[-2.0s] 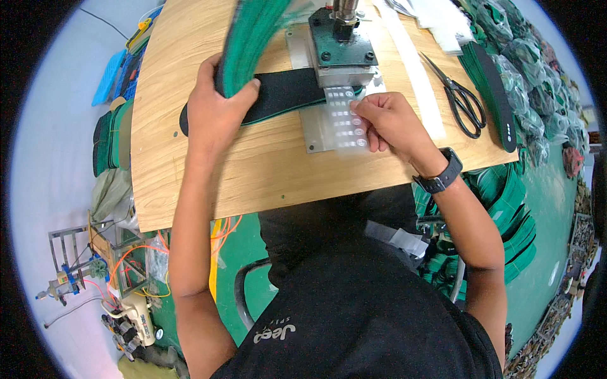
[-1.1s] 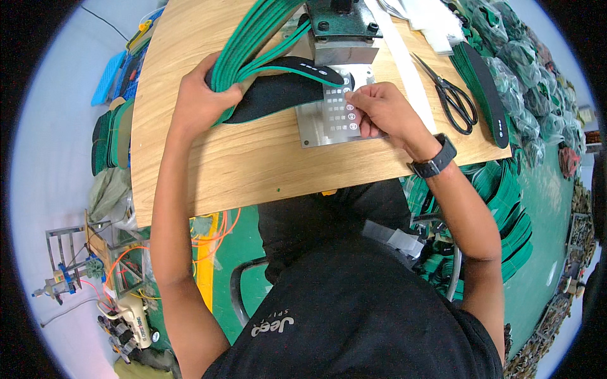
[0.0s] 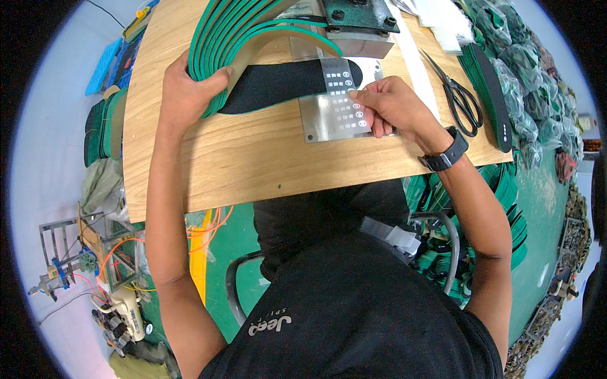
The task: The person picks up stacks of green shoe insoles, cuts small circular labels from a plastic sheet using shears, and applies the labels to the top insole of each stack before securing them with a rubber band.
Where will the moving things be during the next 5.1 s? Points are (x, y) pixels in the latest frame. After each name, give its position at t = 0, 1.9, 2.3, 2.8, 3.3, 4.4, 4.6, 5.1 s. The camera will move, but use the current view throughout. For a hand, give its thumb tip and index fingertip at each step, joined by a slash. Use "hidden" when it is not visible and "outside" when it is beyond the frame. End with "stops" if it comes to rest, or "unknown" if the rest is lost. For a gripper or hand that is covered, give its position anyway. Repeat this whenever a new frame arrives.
stack of green and black insoles: (237, 71) (215, 99) (223, 62) (219, 64) (129, 97) (149, 126) (149, 133) (165, 185)
stack of green and black insoles: (489, 95) (469, 87) (492, 90) (487, 96) hidden (186, 154) (184, 161) (195, 212)
clear plastic label sheet: (343, 97) (424, 46) stops
left hand: (228, 71)/(217, 58) (185, 121)/(195, 91) (181, 118)/(176, 85) (170, 135)/(159, 96) (93, 159)/(49, 130) (106, 196)/(108, 146) (136, 188)/(128, 133) (126, 195)/(128, 161)
right hand: (350, 92)/(364, 114) (464, 83)/(468, 83) (475, 88)/(495, 83) (475, 92)/(486, 95) unknown

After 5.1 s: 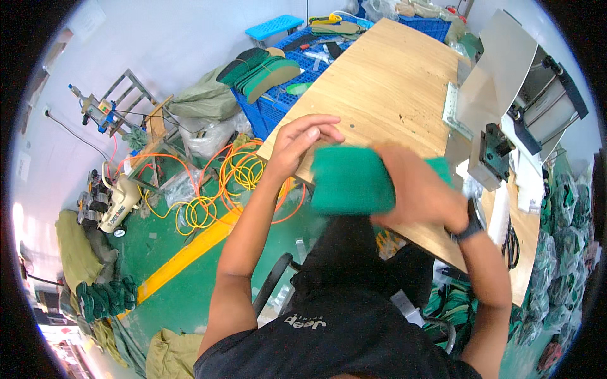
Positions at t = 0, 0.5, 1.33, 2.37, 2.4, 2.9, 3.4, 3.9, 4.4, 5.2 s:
stack of green and black insoles: (365, 163) (376, 307) (530, 273) (514, 352) (502, 363) hidden hidden hidden hidden hidden
stack of green and black insoles: (365, 194) (382, 353) (500, 291) (502, 371) outside hidden hidden hidden hidden hidden
stack of green insoles with tan undersides: (268, 77) (268, 77) (268, 77) (268, 77) (268, 77) (268, 77) (268, 77) (274, 76) (273, 66) (378, 168)
rubber-banded stack of green insoles: (253, 69) (253, 69) (253, 69) (253, 69) (253, 69) (253, 69) (253, 69) (270, 67) (258, 58) (347, 175)
yellow rubber band: hidden hidden (508, 312) (483, 362) (477, 375) hidden hidden hidden hidden hidden
left hand: (328, 139)/(342, 123) (415, 270)/(423, 269) (479, 317)/(483, 315) (473, 370)/(519, 339) (471, 372)/(515, 347) (283, 130)/(286, 116) (248, 106)/(240, 98) (273, 83)/(260, 60) (271, 73)/(254, 59) (364, 166)/(337, 111)
right hand: (377, 218)/(375, 155) (408, 357)/(406, 276) (499, 298)/(532, 280) (459, 365)/(473, 350) (451, 365)/(463, 352) unknown

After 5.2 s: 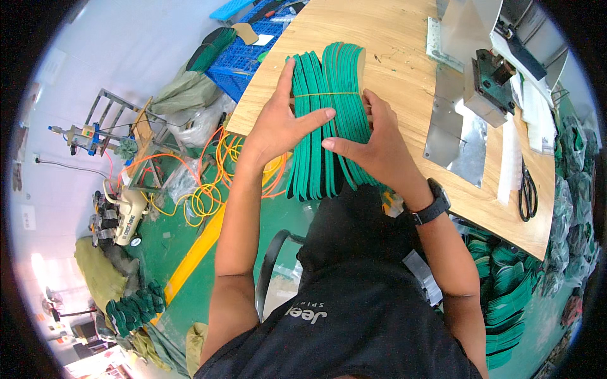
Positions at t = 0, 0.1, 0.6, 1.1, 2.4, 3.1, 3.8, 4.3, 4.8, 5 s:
stack of green insoles with tan undersides: (349, 114) (349, 113) (355, 109) (374, 77) (436, 161) (434, 154) (432, 145) (428, 144) stops
rubber-banded stack of green insoles: (311, 128) (308, 127) (314, 123) (315, 88) (307, 28) stops
left hand: (333, 114)/(292, 63) (329, 115)/(295, 65) (330, 108)/(314, 66) (325, 70)/(329, 38) (390, 158)/(401, 110) (377, 152)/(380, 104) (349, 80)/(371, 79) (377, 129)/(373, 96) (365, 153)/(378, 97) (361, 152)/(379, 94)
right hand: (330, 147)/(362, 90) (332, 148)/(362, 92) (345, 131)/(357, 96) (359, 111)/(379, 92) (460, 201)/(490, 152) (469, 193)/(491, 163) (490, 171)/(488, 152) (492, 178)/(489, 156) (466, 196)/(491, 165) (469, 193)/(492, 164)

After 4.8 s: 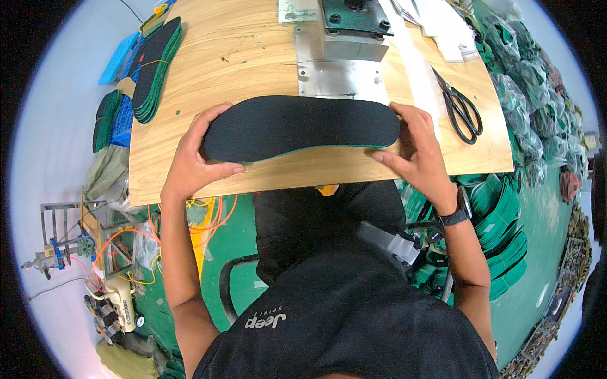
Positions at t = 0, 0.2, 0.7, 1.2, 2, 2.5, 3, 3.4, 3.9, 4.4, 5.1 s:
stack of green insoles with tan undersides: (300, 125) (301, 124) (287, 87) (284, 82) stops
clear plastic label sheet: (406, 52) (406, 52) hidden hidden (406, 174) (386, 158) (394, 193) (373, 183) (387, 206) (378, 217) (385, 176)
black shears: (458, 107) (458, 107) (458, 107) (458, 107) (458, 107) (457, 104) (438, 159) (445, 203) (426, 224) (463, 206) (467, 108)
left hand: (242, 169)/(228, 105) (240, 168)/(231, 100) (231, 125)/(218, 66) (225, 118)/(211, 64) (405, 133)/(398, 146) (392, 150)/(393, 148) (400, 186)/(406, 184) (376, 177)/(379, 180) (395, 192)/(392, 197) (386, 194)/(386, 196) (377, 165)/(383, 148)
right hand: (379, 154)/(396, 106) (383, 149)/(396, 104) (361, 102)/(376, 64) (354, 94)/(367, 63) (423, 164)/(413, 173) (465, 121)/(474, 96) (419, 176)/(425, 149) (453, 236)/(420, 187) (428, 272)/(410, 209) (446, 222)/(450, 192) (383, 182)/(378, 178)

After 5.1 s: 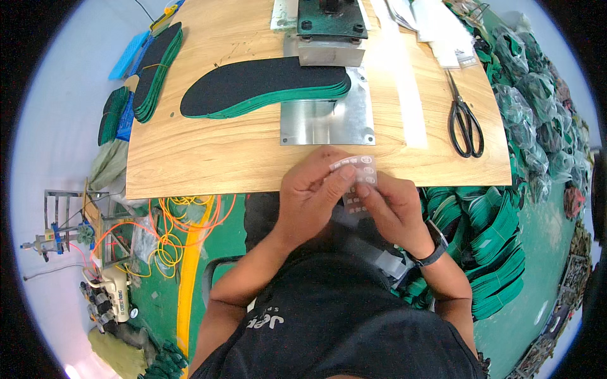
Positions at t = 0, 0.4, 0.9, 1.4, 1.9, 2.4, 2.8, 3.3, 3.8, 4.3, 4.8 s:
clear plastic label sheet: (356, 185) (328, 127) (330, 99) (331, 102) (329, 97) (328, 101) (320, 100) (332, 91) (327, 94) (328, 91) (329, 87)
left hand: (347, 173)/(356, 156) (262, 96)/(263, 54) (273, 97)/(273, 60) (278, 94)/(271, 59) (274, 94)/(272, 59) (276, 100)/(274, 58) (263, 79)/(264, 65) (241, 74)/(247, 69) (250, 76)/(254, 69) (268, 87)/(266, 62) (240, 65)/(244, 60)
right hand: (357, 191)/(353, 187) (337, 116)/(325, 135) (339, 90)/(325, 109) (343, 91)/(326, 110) (339, 88)/(326, 105) (339, 87)/(326, 105) (329, 105)/(316, 124) (342, 97)/(330, 113) (337, 95)/(327, 111) (343, 101)/(330, 120) (341, 97)/(332, 115)

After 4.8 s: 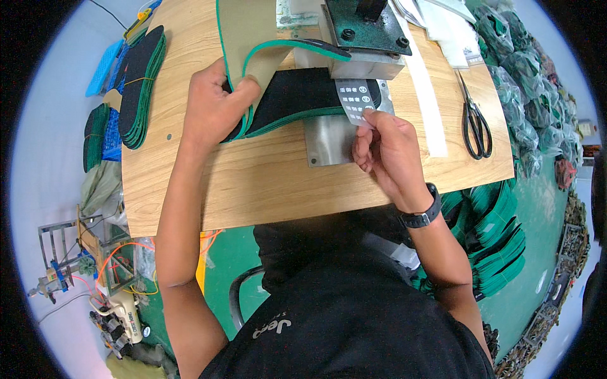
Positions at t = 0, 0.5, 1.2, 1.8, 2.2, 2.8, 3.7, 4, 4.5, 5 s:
stack of green insoles with tan undersides: (277, 98) (282, 98) (276, 94) (271, 100) (288, 91) (276, 91) (282, 98) (290, 87) (289, 86) (266, 101)
clear plastic label sheet: (357, 101) (355, 104) (416, 92) (353, 93) (353, 102) (408, 96) (370, 95) (384, 96) (353, 92) (467, 100)
left hand: (252, 77)/(254, 71) (262, 86)/(260, 71) (258, 86)/(253, 75) (243, 80)/(237, 90) (287, 109)/(283, 61) (264, 88)/(264, 75) (278, 99)/(273, 70) (294, 112)/(287, 56) (294, 114)/(286, 57) (240, 81)/(242, 72)
right hand: (371, 113)/(362, 133) (367, 109)/(358, 126) (414, 116)/(401, 125) (368, 107)/(361, 125) (365, 105)/(356, 121) (415, 112)/(399, 117) (373, 106)/(364, 124) (388, 114)/(390, 107) (362, 116)/(364, 100) (466, 115)/(468, 112)

